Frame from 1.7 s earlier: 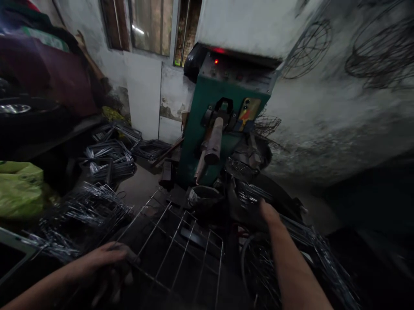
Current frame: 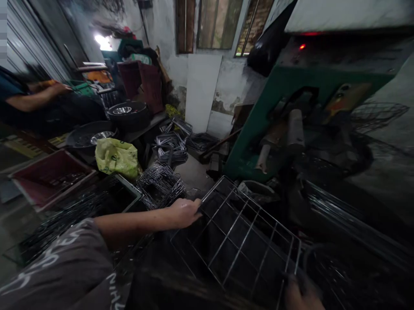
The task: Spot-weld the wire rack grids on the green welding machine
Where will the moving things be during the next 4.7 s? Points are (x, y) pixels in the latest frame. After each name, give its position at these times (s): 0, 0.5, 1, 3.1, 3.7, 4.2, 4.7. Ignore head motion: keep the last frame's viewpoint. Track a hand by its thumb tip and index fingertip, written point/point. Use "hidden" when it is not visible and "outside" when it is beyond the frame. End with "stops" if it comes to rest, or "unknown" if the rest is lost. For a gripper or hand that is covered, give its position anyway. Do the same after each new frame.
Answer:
wire rack grid: (238, 245) (239, 244) (232, 245) (231, 243) (231, 239) (235, 240) (237, 240)
large rectangular wire frame: (237, 246) (237, 245) (230, 247) (229, 244) (230, 240) (234, 241) (236, 242)
left hand: (200, 214)/(197, 206) (199, 209)/(200, 204) (199, 203)/(197, 202) (213, 199)/(215, 202) (211, 199)/(215, 203) (214, 200)/(218, 204) (214, 200)/(218, 205)

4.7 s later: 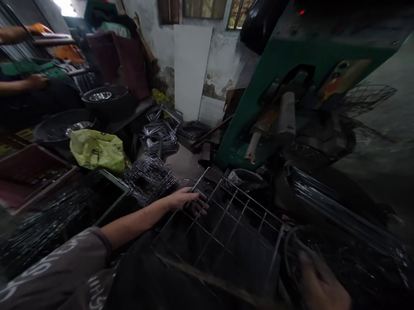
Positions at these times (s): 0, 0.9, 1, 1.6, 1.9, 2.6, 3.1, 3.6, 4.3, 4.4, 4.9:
wire rack grid: (221, 234) (214, 231) (214, 230) (215, 228) (220, 222) (219, 218) (217, 216) (224, 210) (232, 204) (233, 206) (239, 209)
large rectangular wire frame: (220, 236) (214, 232) (214, 232) (215, 229) (220, 224) (219, 220) (217, 218) (224, 211) (232, 206) (233, 207) (239, 210)
small bent wire handle: hidden (246, 205) (244, 205) (239, 199) (236, 196) (235, 192) (234, 187) (239, 176) (243, 171) (244, 171) (246, 172)
left hand: (199, 194)/(204, 199) (197, 194)/(202, 199) (197, 194)/(202, 199) (194, 195)/(198, 199) (191, 195)/(195, 198) (188, 193)/(191, 196) (187, 189)/(191, 192) (195, 178)/(199, 183) (202, 173)/(206, 177) (201, 174)/(206, 177) (212, 174)/(218, 180)
right hand: (290, 247)/(284, 239) (254, 221)/(251, 216) (252, 219)/(249, 215) (249, 213)/(251, 209) (243, 207)/(240, 210) (244, 201)/(243, 202) (241, 194)/(241, 196) (247, 182)/(247, 184) (252, 176)/(251, 180) (253, 175)/(251, 179) unknown

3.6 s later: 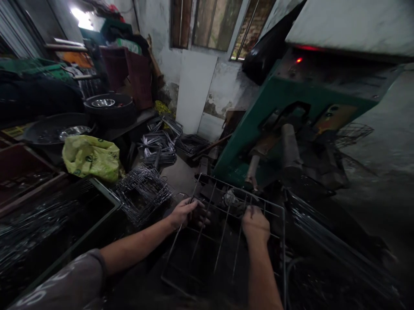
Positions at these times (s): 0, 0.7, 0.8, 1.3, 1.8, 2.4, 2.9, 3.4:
wire rack grid: (226, 239) (235, 233) (235, 235) (243, 242) (248, 239) stops
large rectangular wire frame: (226, 241) (235, 235) (235, 237) (243, 243) (248, 240) stops
small bent wire handle: (241, 200) (244, 195) (245, 196) (248, 197) (251, 199) (249, 200) stops
left hand: (197, 201)/(201, 206) (204, 196)/(208, 200) (204, 197)/(207, 200) (216, 199)/(220, 205) (226, 197)/(229, 203) stops
right hand: (249, 208)/(248, 209) (255, 202)/(253, 205) (255, 202)/(253, 205) unknown

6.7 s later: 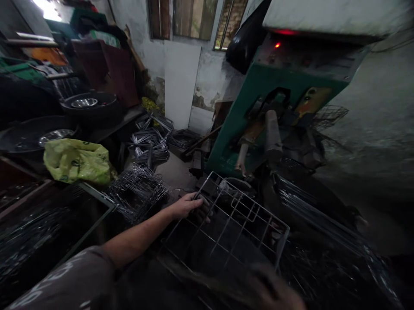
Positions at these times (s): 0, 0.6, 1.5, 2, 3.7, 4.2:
wire rack grid: (225, 237) (225, 234) (234, 222) (235, 215) (229, 226) (225, 222)
large rectangular wire frame: (225, 239) (225, 236) (234, 223) (235, 216) (229, 228) (225, 223)
small bent wire handle: (245, 206) (234, 198) (234, 185) (236, 179) (241, 189) (236, 183)
left hand: (202, 202)/(205, 205) (203, 202)/(207, 206) (209, 189)/(214, 192) (214, 184)/(218, 187) (201, 190)/(203, 192) (196, 187)/(197, 188)
right hand: (258, 259)/(254, 251) (249, 202)/(249, 200) (252, 188)/(250, 186) (257, 182)/(254, 181) (277, 226)/(272, 230) (270, 216)/(266, 219)

